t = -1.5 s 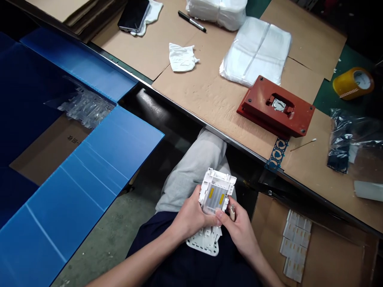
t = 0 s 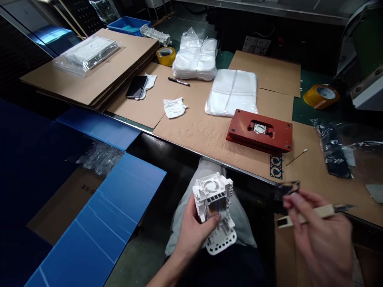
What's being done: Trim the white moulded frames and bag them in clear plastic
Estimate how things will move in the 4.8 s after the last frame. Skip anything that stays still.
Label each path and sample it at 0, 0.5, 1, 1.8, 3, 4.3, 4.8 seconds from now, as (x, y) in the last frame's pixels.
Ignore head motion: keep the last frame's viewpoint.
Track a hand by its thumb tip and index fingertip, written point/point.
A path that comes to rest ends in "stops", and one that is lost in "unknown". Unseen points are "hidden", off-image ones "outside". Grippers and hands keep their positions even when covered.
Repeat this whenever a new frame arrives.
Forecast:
white moulded plastic frame: (214, 211) (208, 215) (210, 215) (211, 214) (210, 215) (310, 115) (284, 102)
cream utility knife: (315, 214) (251, 229) (251, 227) (251, 226) (248, 226) outside (315, 76)
dark square fan-pattern gasket: (287, 191) (215, 219) (215, 217) (215, 217) (215, 216) hidden hidden
left hand: (221, 214)/(209, 193) (213, 213)/(199, 214) (209, 211)/(198, 216) (210, 213)/(199, 219) (210, 214)/(199, 219) (215, 189)/(208, 179) unknown
right hand: (292, 194)/(298, 191) (227, 220)/(232, 196) (226, 219)/(231, 195) (226, 216)/(231, 195) (224, 217)/(230, 194) (336, 123)/(361, 95) (290, 103)/(289, 67)

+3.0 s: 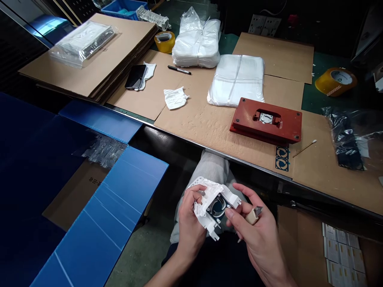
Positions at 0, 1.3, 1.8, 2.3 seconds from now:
white moulded plastic frame: (213, 206) (326, 99) (296, 84) (303, 77)
cream utility knife: (252, 218) outside (337, 50) (356, 51)
left hand: (213, 205)/(202, 210) (217, 181)/(211, 171) unknown
right hand: (228, 208)/(233, 186) (358, 107)/outside (303, 85)/(305, 42) (322, 71)/(317, 44)

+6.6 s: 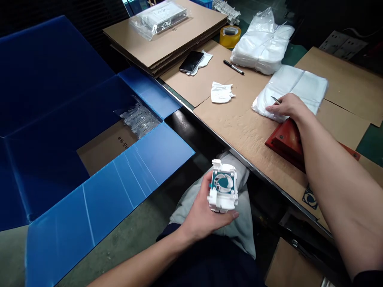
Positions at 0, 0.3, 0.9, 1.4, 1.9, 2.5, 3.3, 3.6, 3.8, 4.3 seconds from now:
white moulded plastic frame: (223, 187) (228, 200) (229, 201) (228, 201) (224, 187) (222, 208) (213, 212) (234, 225) (229, 228) (219, 209)
cream utility knife: (276, 100) (281, 95) (286, 92) (317, 71) outside (256, 187) (285, 224) (298, 248) (289, 258) (272, 248)
dark square fan-pattern gasket: (223, 183) (228, 196) (229, 197) (229, 197) (219, 164) (219, 173) (229, 182) hidden hidden hidden
clear plastic bag: hidden hidden hidden hidden (325, 45) (249, 155) (305, 220) (323, 239) (315, 235) (272, 210)
left hand: (239, 215)/(224, 175) (240, 219)/(222, 176) (245, 227)/(227, 176) (246, 230)/(228, 177) (224, 189)/(226, 177) (225, 203)/(223, 184) (224, 210)/(226, 191) (231, 229)/(249, 185) (238, 239)/(260, 198) (235, 216)/(237, 196)
right hand: (267, 108)/(276, 109) (274, 101)/(278, 103) (279, 97)/(282, 100) unknown

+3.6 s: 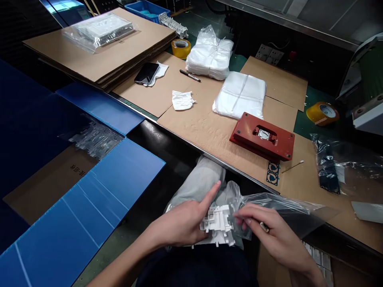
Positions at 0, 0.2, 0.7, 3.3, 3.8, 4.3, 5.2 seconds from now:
white moulded plastic frame: (211, 226) (208, 231) (196, 216) hidden hidden hidden (193, 188)
cream utility knife: (263, 226) (259, 238) (248, 235) hidden hidden hidden (226, 183)
clear plastic bag: (278, 211) (273, 210) (242, 201) hidden hidden hidden (190, 171)
left hand: (209, 232)/(219, 184) (217, 238)/(230, 192) (212, 217)/(212, 197) unknown
right hand: (246, 220)/(234, 224) (254, 239)/(236, 241) (257, 241)/(233, 238) unknown

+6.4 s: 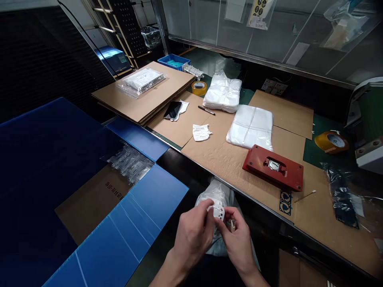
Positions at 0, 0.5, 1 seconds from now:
white moulded plastic frame: (215, 212) (201, 221) (201, 212)
cream utility knife: (232, 226) (233, 231) (265, 237)
clear plastic bag: (214, 200) (205, 211) (209, 210)
left hand: (214, 216)/(217, 212) (200, 208)/(208, 216) (199, 203)/(199, 212)
right hand: (215, 218)/(218, 214) (213, 229)/(212, 222) (245, 226)/(244, 220)

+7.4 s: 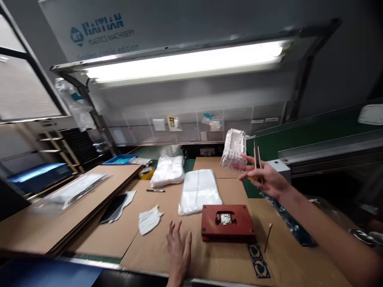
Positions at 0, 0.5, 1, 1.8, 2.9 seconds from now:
white moulded plastic frame: (234, 150) outside outside outside outside
cream utility knife: (258, 162) outside outside outside outside
left hand: (186, 234)/(181, 224) outside outside outside outside
right hand: (248, 176)/(241, 159) outside outside outside outside

